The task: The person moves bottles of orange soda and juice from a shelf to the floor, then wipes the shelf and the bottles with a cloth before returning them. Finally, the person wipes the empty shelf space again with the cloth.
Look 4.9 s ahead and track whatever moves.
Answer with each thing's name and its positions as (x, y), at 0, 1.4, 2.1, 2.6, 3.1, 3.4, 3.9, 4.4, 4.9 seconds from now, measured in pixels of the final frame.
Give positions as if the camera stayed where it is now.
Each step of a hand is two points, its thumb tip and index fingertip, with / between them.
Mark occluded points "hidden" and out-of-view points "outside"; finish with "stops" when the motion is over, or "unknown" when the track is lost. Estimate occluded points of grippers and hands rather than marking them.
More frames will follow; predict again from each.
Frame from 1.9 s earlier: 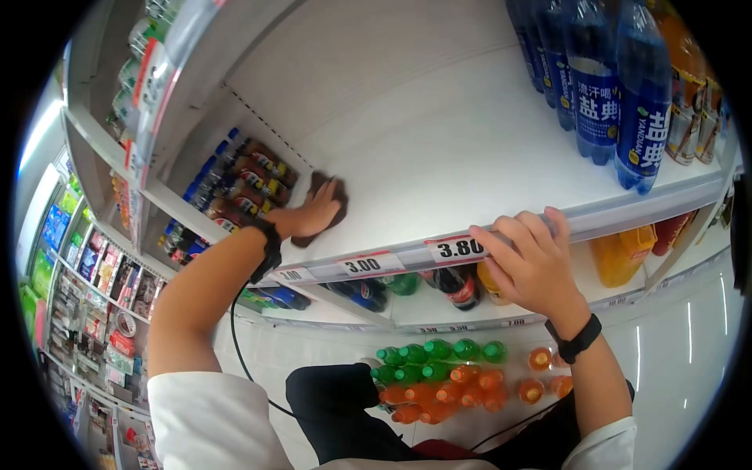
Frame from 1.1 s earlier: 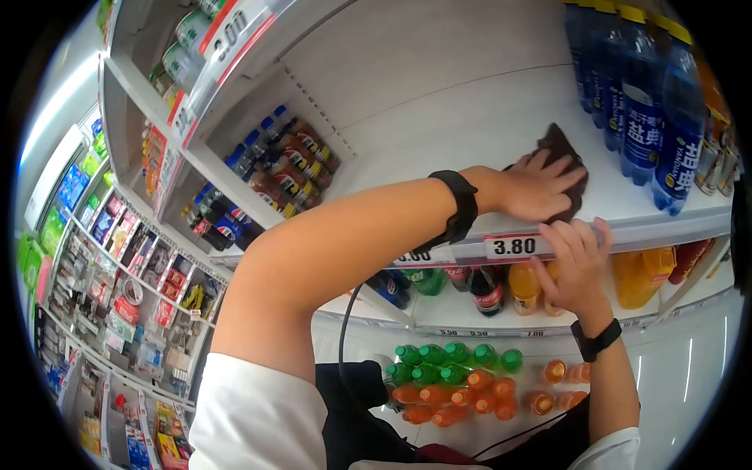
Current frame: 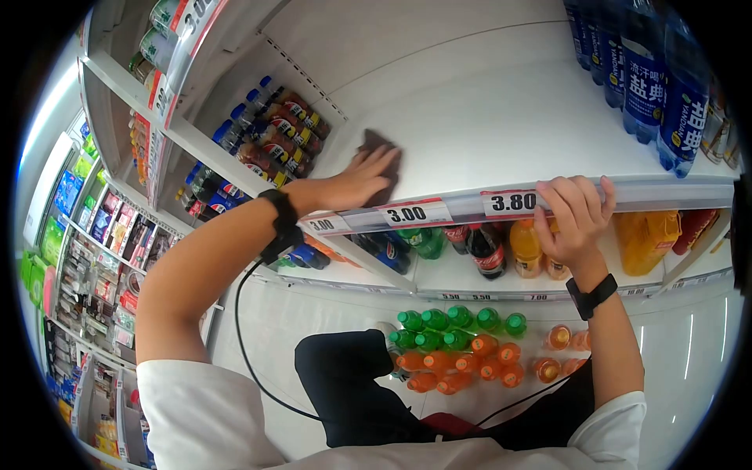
dark brown cloth: (376, 167) (534, 128) (529, 93) (382, 134) (383, 149) (481, 133) (545, 128) stops
left hand: (387, 184)/(392, 174) (520, 150)/(556, 130) (550, 104)/(549, 83) (405, 118)/(392, 107) (403, 145)/(398, 124) (493, 157)/(487, 148) (553, 159)/(558, 128) (548, 155)/(536, 153) (555, 156)/(556, 126)
right hand: (546, 201)/(542, 182) (547, 208)/(542, 187) (551, 205)/(545, 188) (552, 209)/(547, 187) (548, 218)/(548, 187) (554, 213)/(547, 187) stops

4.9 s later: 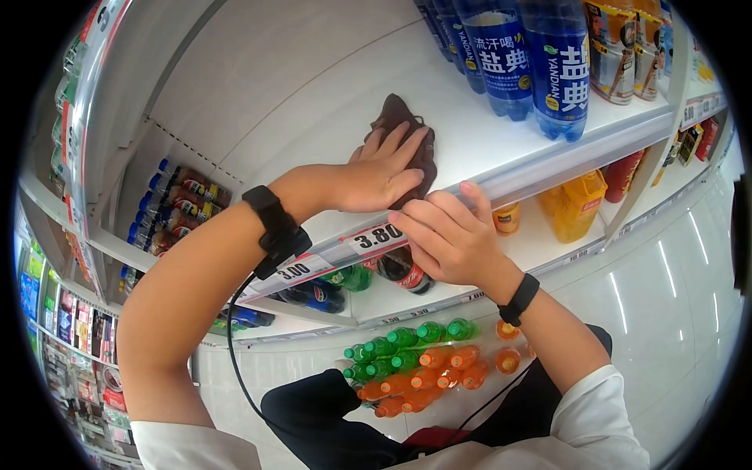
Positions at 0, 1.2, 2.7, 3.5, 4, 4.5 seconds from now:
dark brown cloth: (403, 145) (252, 217) (278, 226) (424, 131) (296, 217) (263, 224)
left hand: (414, 173)/(417, 138) (263, 203)/(258, 187) (311, 336)/(309, 330) (332, 345)/(330, 338) (331, 371)/(330, 363) (334, 352)/(332, 346)
right hand: (419, 232)/(401, 213) (424, 234)/(400, 216) (263, 237)/(268, 213) (402, 139)/(420, 96) (285, 241)/(307, 176) (261, 219)/(255, 206)

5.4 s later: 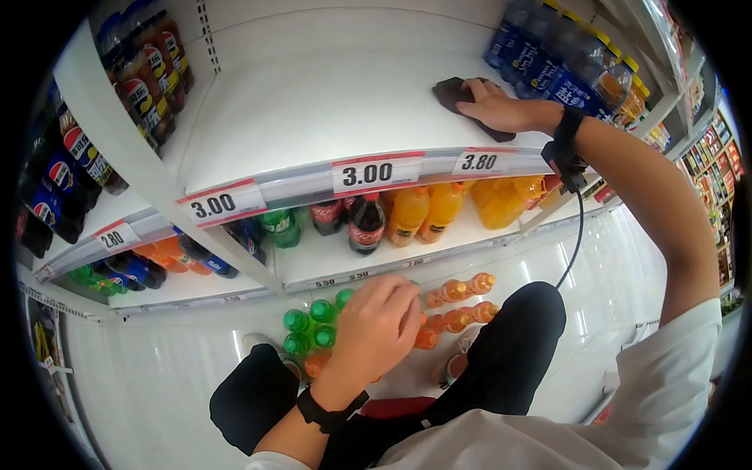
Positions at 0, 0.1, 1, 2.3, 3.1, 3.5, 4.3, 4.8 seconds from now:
dark brown cloth: (468, 106) (437, 106) (473, 69) (236, 110) (478, 116) (364, 120) (227, 138) (297, 116)
left hand: (412, 299)/(413, 290) (412, 304)/(413, 296) (426, 287)/(428, 278) (400, 301)/(409, 285) (393, 311)/(398, 303) (396, 311)/(400, 300) (419, 293)/(419, 283) (398, 304)/(399, 291)
right hand: (454, 104)/(460, 81) (423, 107)/(428, 81) (453, 45)/(456, 39) (218, 125)/(220, 108) (466, 107)/(476, 106) (353, 123)/(356, 102) (200, 127)/(216, 103) (294, 132)/(294, 105)

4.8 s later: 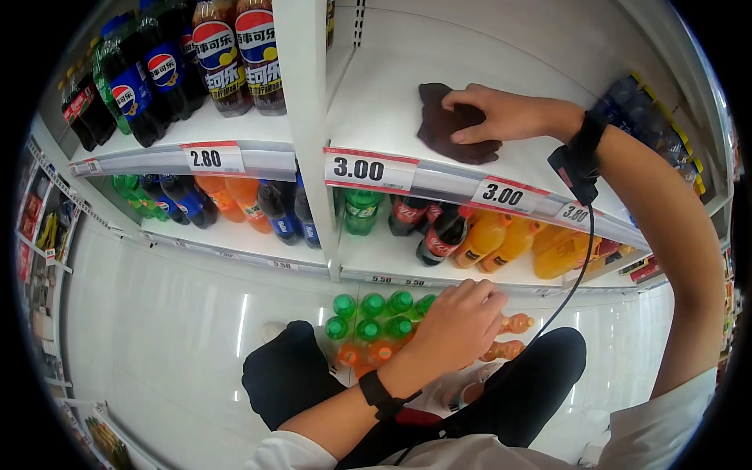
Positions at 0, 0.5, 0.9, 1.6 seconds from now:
dark brown cloth: (455, 122) (360, 125) (388, 104) (559, 143)
left hand: (493, 312)/(497, 301) (487, 310)/(492, 298) (508, 304)/(513, 297) (502, 308)/(507, 301)
right hand: (454, 135)/(449, 110) (354, 146)/(350, 123) (393, 100)/(391, 89) (559, 126)/(565, 114)

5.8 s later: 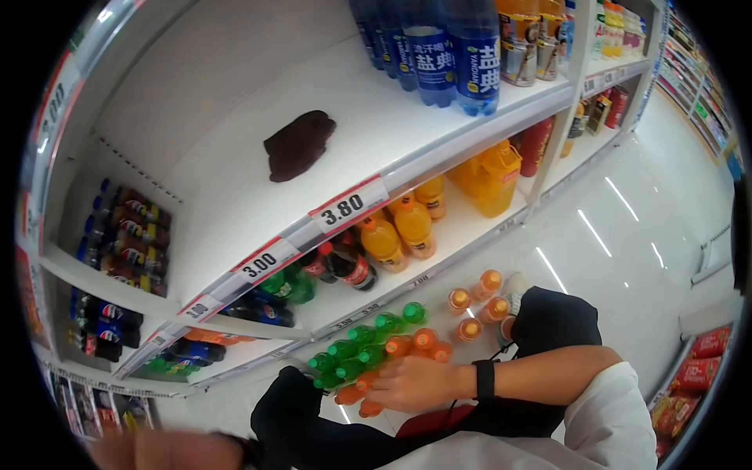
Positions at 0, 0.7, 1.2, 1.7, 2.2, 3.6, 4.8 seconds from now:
dark brown cloth: (298, 145) (330, 135) (312, 125) (209, 209) (201, 203) (192, 268) (184, 286)
right hand: (385, 403)/(380, 393) (389, 216)/(365, 182) (377, 223)/(349, 185) (377, 215)/(348, 185) (379, 216)/(353, 186) unknown

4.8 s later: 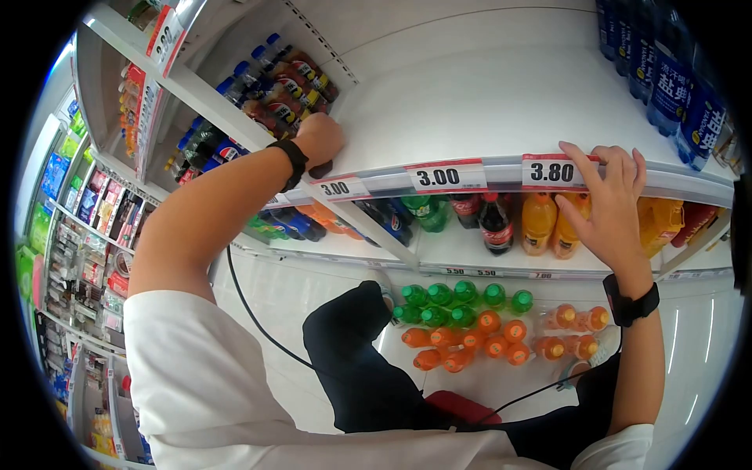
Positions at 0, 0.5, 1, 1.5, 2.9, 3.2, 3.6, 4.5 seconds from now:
dark brown cloth: (321, 160) (370, 134) (324, 161) (396, 111) (335, 126) (413, 71) (475, 90) hidden
left hand: (324, 147)/(321, 144) (377, 120)/(378, 105) (327, 139)/(325, 138) (409, 98)/(402, 84) (338, 111)/(341, 108) (434, 62)/(426, 42) (486, 85)/(485, 69) (335, 112)/(335, 102)

